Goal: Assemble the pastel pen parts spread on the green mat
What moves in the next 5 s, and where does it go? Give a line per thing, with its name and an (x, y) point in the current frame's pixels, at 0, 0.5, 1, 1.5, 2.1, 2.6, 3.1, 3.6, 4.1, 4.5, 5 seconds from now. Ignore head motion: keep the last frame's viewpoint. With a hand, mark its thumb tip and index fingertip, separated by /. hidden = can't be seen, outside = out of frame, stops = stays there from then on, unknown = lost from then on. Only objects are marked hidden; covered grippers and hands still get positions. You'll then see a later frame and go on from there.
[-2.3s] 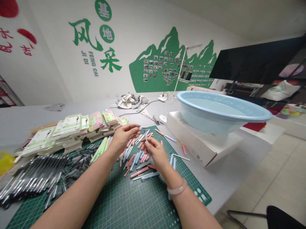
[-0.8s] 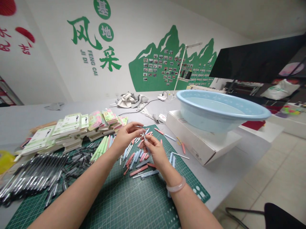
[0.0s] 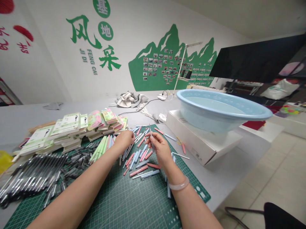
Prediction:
light blue pen barrel: (153, 144) (153, 145) (152, 145) (149, 149) (149, 151) (147, 148) (146, 147) (143, 152) (141, 152) (141, 150) (139, 150)
light blue pen top section: hidden hidden hidden (132, 132) (136, 122) (142, 130) (141, 135) (137, 135) stops
white pen refill: (151, 134) (151, 134) (150, 134) (146, 137) (145, 138) hidden hidden hidden hidden hidden hidden
left hand: (134, 140)/(133, 140) (125, 150)/(127, 149) (127, 152)/(127, 150) (133, 130)/(132, 129) (136, 121)/(137, 119) (142, 130)/(144, 128) (141, 136)/(144, 133) (140, 137)/(139, 134) (140, 138)/(141, 134) (139, 137)/(142, 133) (137, 138)/(139, 135)
right hand: (152, 137)/(148, 136) (151, 138)/(148, 136) (150, 138)/(147, 137) (147, 140)/(144, 139) (145, 142)/(141, 141) (144, 143)/(143, 140) (141, 146)/(144, 145) (140, 144)/(138, 146) (140, 144)/(137, 147) (141, 145)/(137, 145) (139, 145)/(135, 150)

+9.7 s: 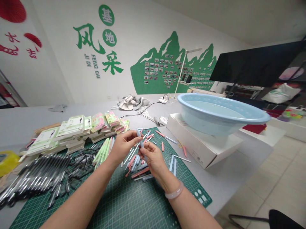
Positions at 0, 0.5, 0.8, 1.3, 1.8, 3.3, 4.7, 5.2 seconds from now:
light blue pen barrel: (142, 148) (143, 149) (143, 148) (144, 153) (143, 149) (144, 150) (144, 154) (145, 154)

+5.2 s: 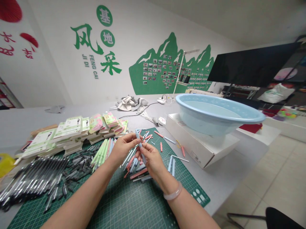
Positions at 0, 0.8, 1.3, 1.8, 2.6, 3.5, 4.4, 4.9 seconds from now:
light blue pen barrel: (143, 155) (143, 155) (141, 156) (144, 157) (142, 163) (141, 154) (140, 156) (140, 156)
light blue pen top section: (138, 136) (139, 136) (137, 142) (141, 144) (138, 145) (137, 142) (136, 142) (135, 140)
left hand: (140, 140)/(143, 138) (141, 142)/(142, 135) (137, 136)/(137, 136) (142, 141)/(142, 142) (138, 137)/(138, 138) (136, 136)/(135, 137) (136, 135)/(136, 136) (133, 133)/(133, 133)
right hand: (141, 147)/(139, 149) (142, 146)/(139, 147) (140, 148)/(137, 146) (143, 145)/(141, 151) (139, 153)/(137, 149) (137, 152)/(142, 151) (140, 147)/(135, 153) (139, 149)/(135, 153)

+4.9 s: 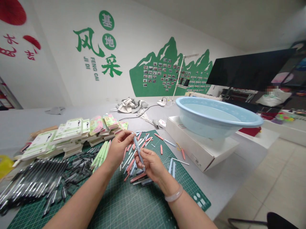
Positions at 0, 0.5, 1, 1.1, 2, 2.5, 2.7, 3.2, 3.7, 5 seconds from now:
light blue pen barrel: (141, 159) (143, 166) (145, 164) (144, 165) (144, 168) (145, 157) (145, 156) (143, 153) (134, 148) (133, 150)
light blue pen top section: (136, 142) (129, 139) (120, 167) (120, 173) hidden hidden hidden hidden hidden hidden
white pen refill: hidden (135, 152) (139, 151) (138, 151) (124, 145) (114, 188) (113, 199) stops
left hand: (134, 136)/(134, 136) (127, 132)/(127, 133) (128, 159)/(126, 160) (126, 165)/(125, 165) (121, 138)/(121, 138) (126, 173)/(124, 176) (124, 180)/(121, 181) (139, 153)/(141, 151) (128, 143)/(128, 143) (130, 145)/(128, 146)
right hand: (140, 152)/(136, 155) (138, 156)/(135, 154) (141, 154)/(139, 152) (140, 155)/(138, 153) (138, 157)/(135, 158) (146, 153)/(145, 150) (146, 153)/(145, 150) (146, 152)/(145, 149) (147, 152)/(142, 148) (146, 154)/(145, 147)

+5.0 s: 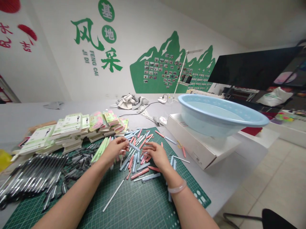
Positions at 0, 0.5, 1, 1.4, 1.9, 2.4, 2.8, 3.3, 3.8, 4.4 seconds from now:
left hand: (131, 142)/(129, 143) (130, 142)/(129, 143) (134, 145)/(136, 145) (141, 151)/(141, 149) (139, 155)/(138, 157) (141, 141)/(143, 141) (147, 140)/(147, 139) (148, 140)/(147, 142) (138, 149)/(139, 149) (134, 164)/(138, 164)
right hand: (147, 151)/(146, 144) (148, 150)/(147, 145) (148, 147)/(150, 145) (149, 145)/(150, 148) (141, 157)/(142, 157) (153, 148)/(154, 149) (154, 147)/(153, 147) (150, 146)/(149, 144) (153, 146)/(153, 144) (153, 148)/(151, 147)

